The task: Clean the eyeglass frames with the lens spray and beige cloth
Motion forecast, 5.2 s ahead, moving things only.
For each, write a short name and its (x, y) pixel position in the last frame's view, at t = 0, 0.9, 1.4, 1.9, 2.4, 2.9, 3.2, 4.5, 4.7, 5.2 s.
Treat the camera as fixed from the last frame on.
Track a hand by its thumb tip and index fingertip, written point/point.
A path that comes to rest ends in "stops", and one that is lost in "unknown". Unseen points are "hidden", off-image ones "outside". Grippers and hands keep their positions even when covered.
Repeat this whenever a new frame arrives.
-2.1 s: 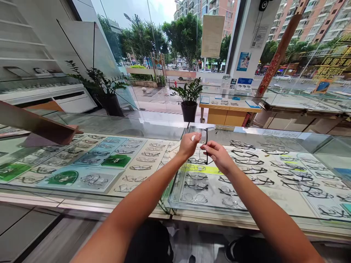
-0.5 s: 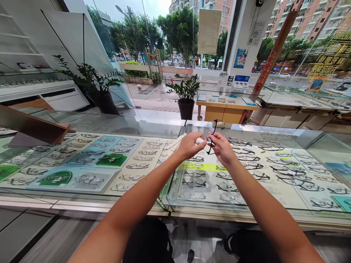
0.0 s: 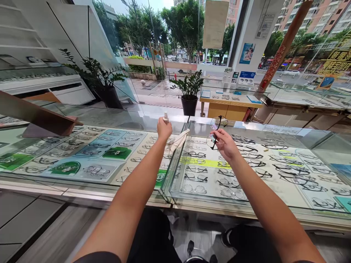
beige cleaning cloth: (179, 140) (179, 140) (183, 131) (189, 132) (200, 133) (210, 142) stops
left hand: (169, 124)/(168, 121) (180, 124)/(176, 117) (185, 135)/(184, 132) unknown
right hand: (215, 131)/(216, 134) (215, 131)/(217, 134) (215, 131)/(217, 134) (215, 131)/(217, 133) (214, 132)/(214, 135) (222, 126)/(220, 128) (221, 127)/(218, 129) (217, 129)/(218, 132) stops

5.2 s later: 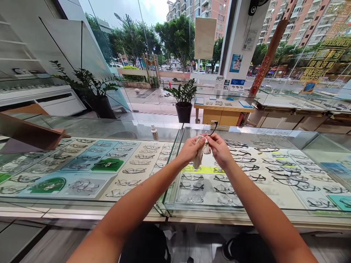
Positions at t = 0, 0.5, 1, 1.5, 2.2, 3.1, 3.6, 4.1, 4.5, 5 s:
black-framed eyeglasses: (209, 134) (210, 134) (209, 138) (207, 139) (202, 141) (203, 141) (202, 145) stops
beige cleaning cloth: (200, 152) (199, 152) (198, 154) (198, 152) (194, 144) (197, 146) (198, 150) stops
left hand: (207, 138)/(209, 138) (209, 145)/(210, 139) (205, 140)/(205, 147) (206, 141)/(209, 141) (190, 124)/(199, 130) (206, 141)/(202, 139) (199, 134)/(198, 142) (203, 136)/(199, 141) (199, 140)/(200, 139) (197, 134)/(196, 142)
right hand: (207, 137)/(208, 140) (209, 137)/(210, 138) (208, 137)/(209, 139) (207, 138)/(207, 139) (200, 144)/(202, 147) (200, 144)/(204, 147) (200, 146)/(203, 149) (199, 146)/(200, 150) (204, 142)/(204, 147) (202, 143)/(202, 148)

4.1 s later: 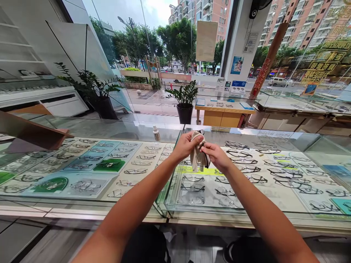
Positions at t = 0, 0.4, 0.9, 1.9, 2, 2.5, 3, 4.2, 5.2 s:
black-framed eyeglasses: (203, 148) (205, 144) (203, 145) (203, 147) (202, 147) (214, 136) (215, 136) (218, 134) (210, 144)
beige cleaning cloth: (197, 150) (198, 149) (198, 152) (198, 151) (196, 153) (202, 149) (204, 153) hidden (155, 154)
left hand: (204, 137)/(200, 142) (201, 141)/(201, 141) (198, 135)/(198, 143) (204, 136)/(200, 141) (200, 132)/(198, 141) (200, 132)/(202, 142) (211, 147)/(209, 151) (181, 125)/(183, 134) (204, 146)/(204, 127)
right hand: (201, 147)/(201, 151) (205, 143)/(206, 149) (203, 144)/(204, 149) (200, 146)/(199, 150) (199, 147)/(199, 151) (215, 134)/(214, 138) (215, 135)/(214, 138) (220, 132)/(219, 136) (209, 143)/(211, 148)

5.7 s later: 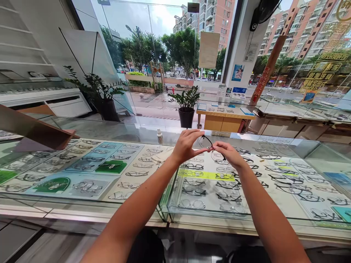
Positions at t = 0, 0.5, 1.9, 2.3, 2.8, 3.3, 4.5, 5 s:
black-framed eyeglasses: (211, 148) (207, 128) (217, 100) (217, 99) (215, 100) (217, 101) (213, 102) (214, 103)
left hand: (208, 150)/(205, 134) (202, 130)/(189, 119) (203, 106)/(195, 92) (203, 105)/(194, 90) (205, 107)/(194, 92) (207, 111)/(197, 93) (206, 109)/(193, 96) (209, 112)/(194, 96)
right hand: (213, 146)/(212, 150) (213, 140)/(224, 124) (228, 111)/(237, 97) (230, 108)/(237, 94) (227, 110)/(231, 96) (227, 109)/(234, 98) (226, 112)/(230, 99) (225, 113)/(230, 100)

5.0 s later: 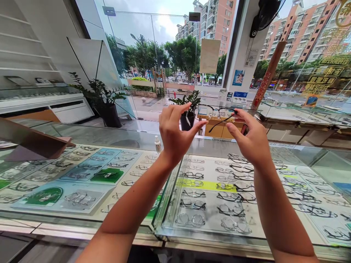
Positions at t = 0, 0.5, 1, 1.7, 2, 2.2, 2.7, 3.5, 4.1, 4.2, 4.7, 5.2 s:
black-framed eyeglasses: (215, 113) (214, 113) (214, 113) (215, 112) (214, 112) (214, 112) (214, 112) (211, 111) (207, 111) (207, 111) (208, 114) (208, 114)
left hand: (209, 123)/(193, 105) (208, 121)/(192, 105) (206, 121)/(192, 105) (205, 120)/(191, 106) (205, 121)/(192, 106) (204, 120)/(193, 107) (204, 119)/(192, 106) (201, 121)/(185, 103) (203, 120)/(185, 102) (203, 121)/(182, 101) (204, 125)/(186, 104) (204, 122)/(186, 101)
right hand: (227, 124)/(232, 110) (226, 124)/(231, 111) (228, 123)/(233, 109) (227, 122)/(233, 105) (227, 122)/(234, 106) (227, 122)/(234, 106) (226, 121)/(233, 107) (224, 122)/(232, 103) (223, 122)/(229, 103) (229, 119)/(229, 103) (236, 114)/(232, 111) (236, 115)/(230, 111)

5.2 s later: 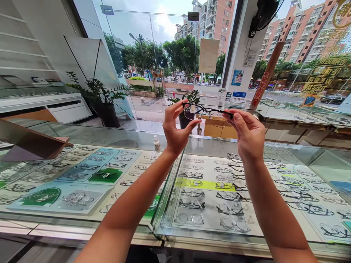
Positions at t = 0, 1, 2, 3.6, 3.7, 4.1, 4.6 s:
black-framed eyeglasses: (207, 113) (206, 115) (216, 136) (294, 172) (294, 170) (287, 170) (280, 170)
left hand: (203, 121)/(184, 100) (198, 125)/(186, 100) (211, 142)/(209, 115) (213, 145)/(215, 118) (212, 144)/(214, 118) (211, 135)/(207, 121) (211, 135)/(206, 120)
right hand: (234, 114)/(228, 111) (231, 116)/(228, 114) (218, 137)/(216, 136) (292, 171)/(296, 170) (293, 167)/(296, 168) (291, 164)/(296, 168) (284, 164)/(289, 169)

